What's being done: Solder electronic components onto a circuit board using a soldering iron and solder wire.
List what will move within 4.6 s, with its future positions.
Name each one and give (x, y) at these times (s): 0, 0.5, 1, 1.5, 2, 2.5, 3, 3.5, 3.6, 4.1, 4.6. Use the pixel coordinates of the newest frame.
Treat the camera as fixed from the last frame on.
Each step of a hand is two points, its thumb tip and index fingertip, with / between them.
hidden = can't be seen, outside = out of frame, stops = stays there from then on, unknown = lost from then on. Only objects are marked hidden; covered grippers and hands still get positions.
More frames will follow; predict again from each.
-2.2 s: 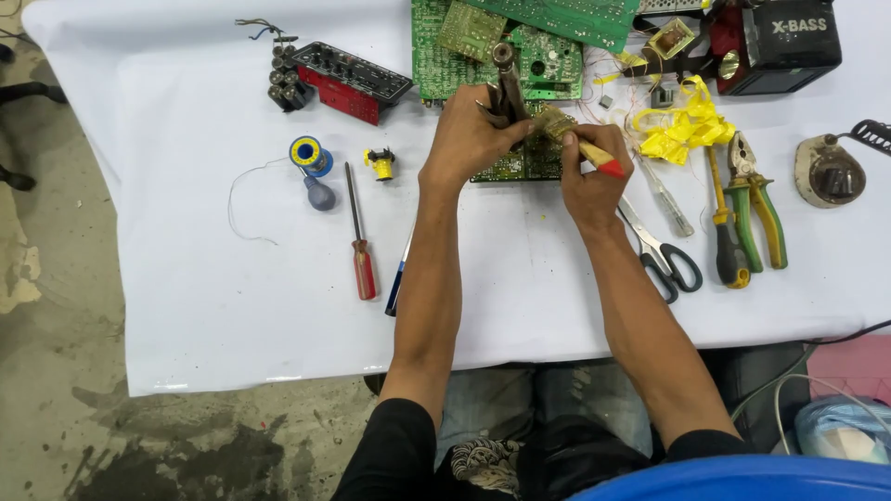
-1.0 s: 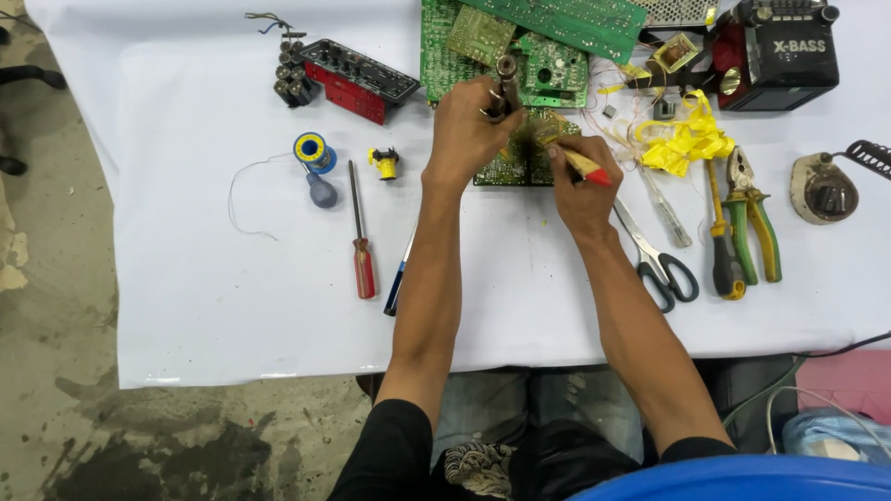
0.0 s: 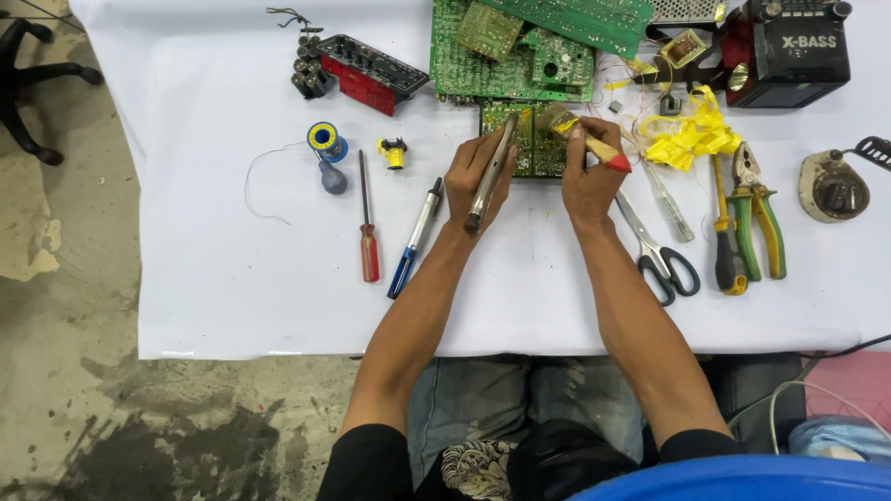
paintbrush with red-tipped handle: (586, 141) (577, 148) (590, 137) (601, 139) (588, 145) (574, 147) (579, 152) (581, 144) (594, 138) (610, 146) (583, 155)
right hand: (581, 127)/(583, 120) (563, 136)/(566, 131) (580, 126)/(586, 118) (597, 128)/(600, 122) (581, 135)/(584, 131) (558, 138)/(567, 129) (565, 143)/(567, 137) (569, 133)/(573, 131) (585, 129)/(588, 124) (607, 130)/(604, 132) (570, 143)/(570, 142)

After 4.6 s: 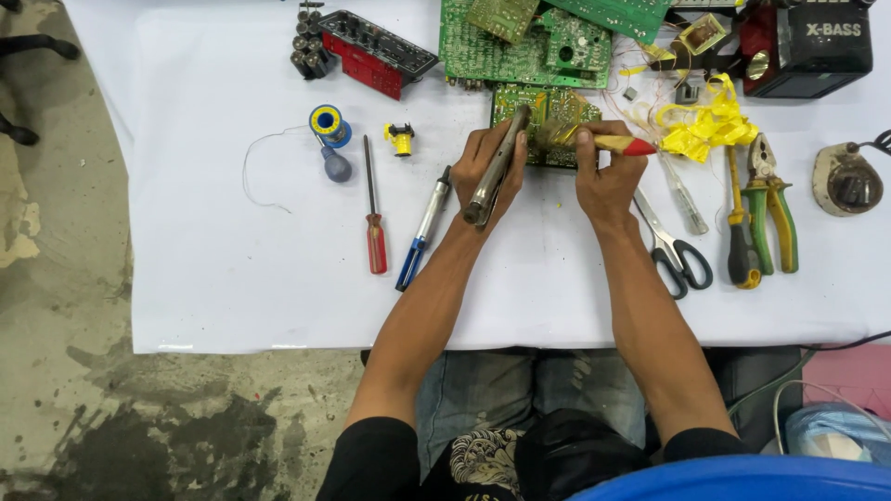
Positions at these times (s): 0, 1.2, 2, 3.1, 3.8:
metal locking pliers: (497, 167) (487, 159) (498, 170) (521, 181) (504, 171)
paintbrush with red-tipped handle: (597, 141) (586, 133) (628, 130) (639, 132) (609, 121)
left hand: (521, 132)/(512, 121) (515, 123)/(500, 112) (531, 138)/(520, 123) (557, 158)/(550, 141) (535, 136)/(527, 124)
right hand: (585, 127)/(584, 126) (584, 125)/(576, 114) (630, 120)/(623, 119) (641, 120)/(637, 125) (608, 114)/(605, 109)

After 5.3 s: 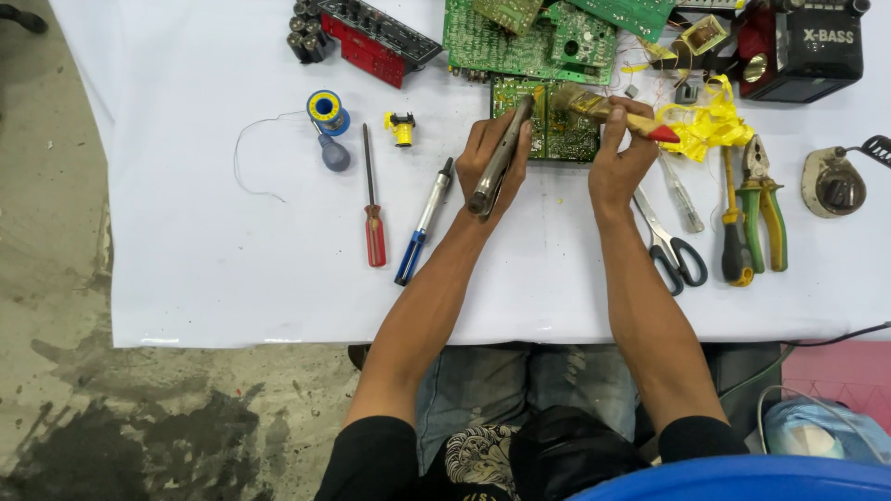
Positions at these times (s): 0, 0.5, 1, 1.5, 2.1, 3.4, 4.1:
paintbrush with red-tipped handle: (615, 116) (598, 124) (602, 130) (600, 132) (615, 130) (610, 133) (602, 124)
right hand: (622, 107)/(615, 99) (599, 118)/(596, 108) (598, 123)/(596, 112) (594, 127)/(595, 116) (615, 124)/(611, 114) (606, 126)/(601, 121) (596, 115)/(601, 103)

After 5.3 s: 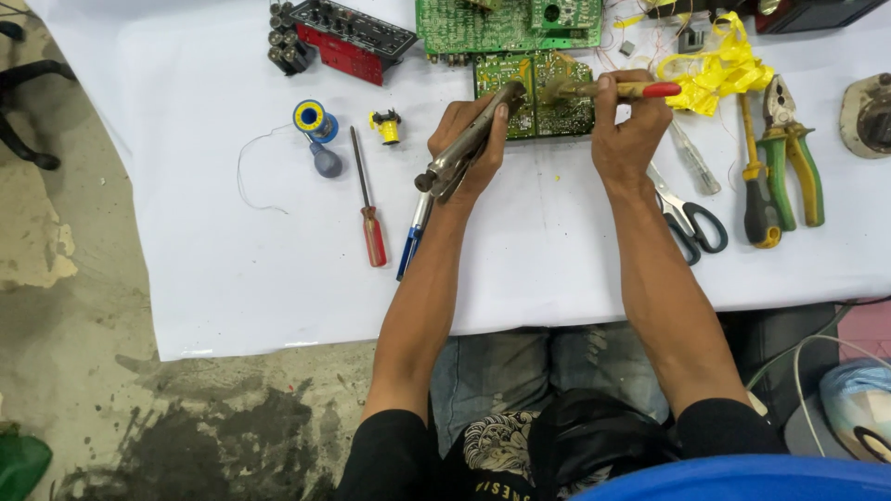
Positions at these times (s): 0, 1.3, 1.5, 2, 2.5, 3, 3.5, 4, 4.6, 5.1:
metal locking pliers: (466, 143) (469, 152) (469, 158) (467, 155) (459, 160) (457, 183) (433, 203) (437, 203) (437, 204) (447, 200)
paintbrush with red-tipped handle: (613, 89) (607, 99) (615, 93) (605, 103) (606, 100) (747, 119) (724, 126) (732, 130) (734, 132) (739, 128)
blue and silver desoldering pump: (415, 234) (415, 234) (415, 234) (415, 234) (415, 234) (415, 234) (415, 234) (464, 209) (494, 200) (494, 200)
red-handled screwdriver: (368, 205) (368, 205) (368, 205) (368, 205) (368, 205) (368, 205) (368, 205) (368, 205) (403, 149) (397, 155)
left hand: (500, 106)/(494, 100) (506, 121)/(500, 112) (505, 123)/(500, 115) (504, 121)/(499, 116) (497, 125)/(494, 115) (478, 150)/(465, 137) (453, 174)/(437, 160) (425, 174)/(439, 169) (399, 199)/(430, 176) (421, 196)/(424, 181)
right hand: (606, 77)/(605, 81) (612, 81)/(611, 96) (627, 74)/(625, 86) (612, 87)/(611, 101) (611, 84)/(604, 80) (716, 149)/(735, 117) (726, 175)/(720, 137) (730, 176)/(723, 140) (727, 176)/(725, 144) (738, 157)/(733, 129)

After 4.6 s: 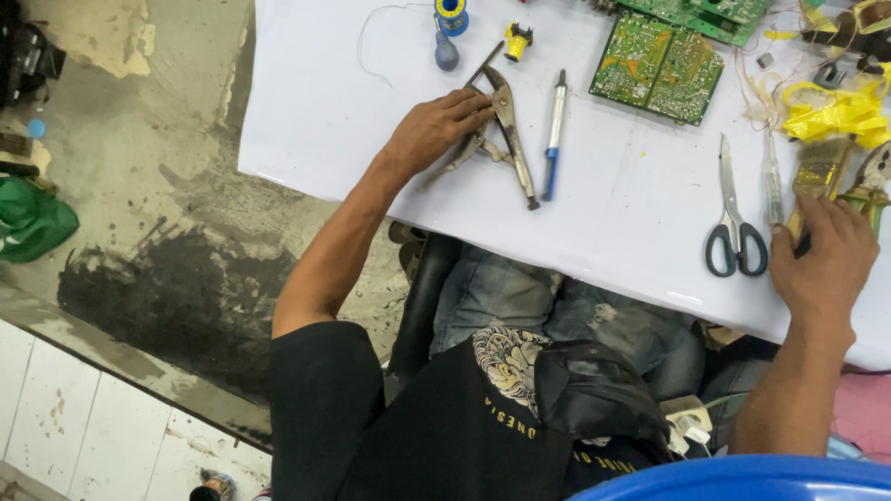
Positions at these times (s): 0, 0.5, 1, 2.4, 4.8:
metal locking pliers: (490, 139) (503, 137) (499, 118) (486, 101) (467, 107)
blue and silver desoldering pump: (554, 135) (554, 135) (554, 135) (614, 103) (525, 124)
red-handled screwdriver: (483, 65) (472, 60) (467, 84) (478, 76) (424, 89)
blue and yellow solder wire spool: (451, 13) (451, 13) (451, 13) (451, 13) outside
left hand: (456, 118)/(495, 107) (479, 121)/(489, 107) (462, 144)/(452, 144) (462, 123)/(436, 94) outside
right hand: (783, 230)/(798, 197) (806, 211)/(819, 180) (518, 185)/(523, 161) (520, 151)/(526, 123) outside/(881, 238)

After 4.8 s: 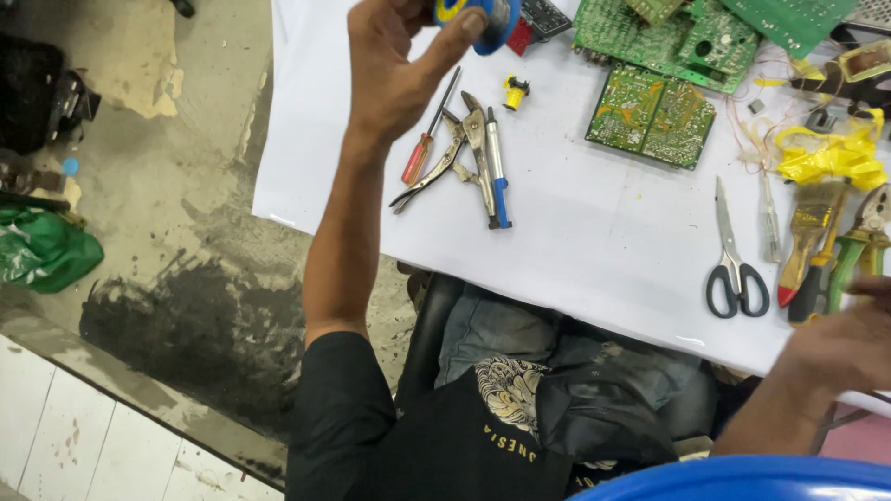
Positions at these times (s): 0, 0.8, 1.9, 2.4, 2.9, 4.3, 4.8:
small green circuit board with black edge: (650, 116) (650, 116) (650, 116) (650, 116) (650, 116) (667, 121) (672, 170)
blue and yellow solder wire spool: (477, 17) (568, 103) (543, 119) (569, 127) stops
orange soldering iron: hidden (732, 200) (782, 207) (767, 219) (753, 213) (774, 142) (778, 194)
left hand: (495, 27)/outside (557, 104)/(569, 53) (546, 131)/(538, 97) (697, 233)/(710, 215) (670, 222)/(668, 219) (609, 161)/(606, 167) (629, 163)/(628, 162)
right hand: outside/(877, 271) (697, 213)/(717, 211) (733, 215)/(754, 212) (705, 230)/(721, 223) (695, 227)/(707, 218) (714, 147)/(740, 140) (711, 200)/(745, 191)

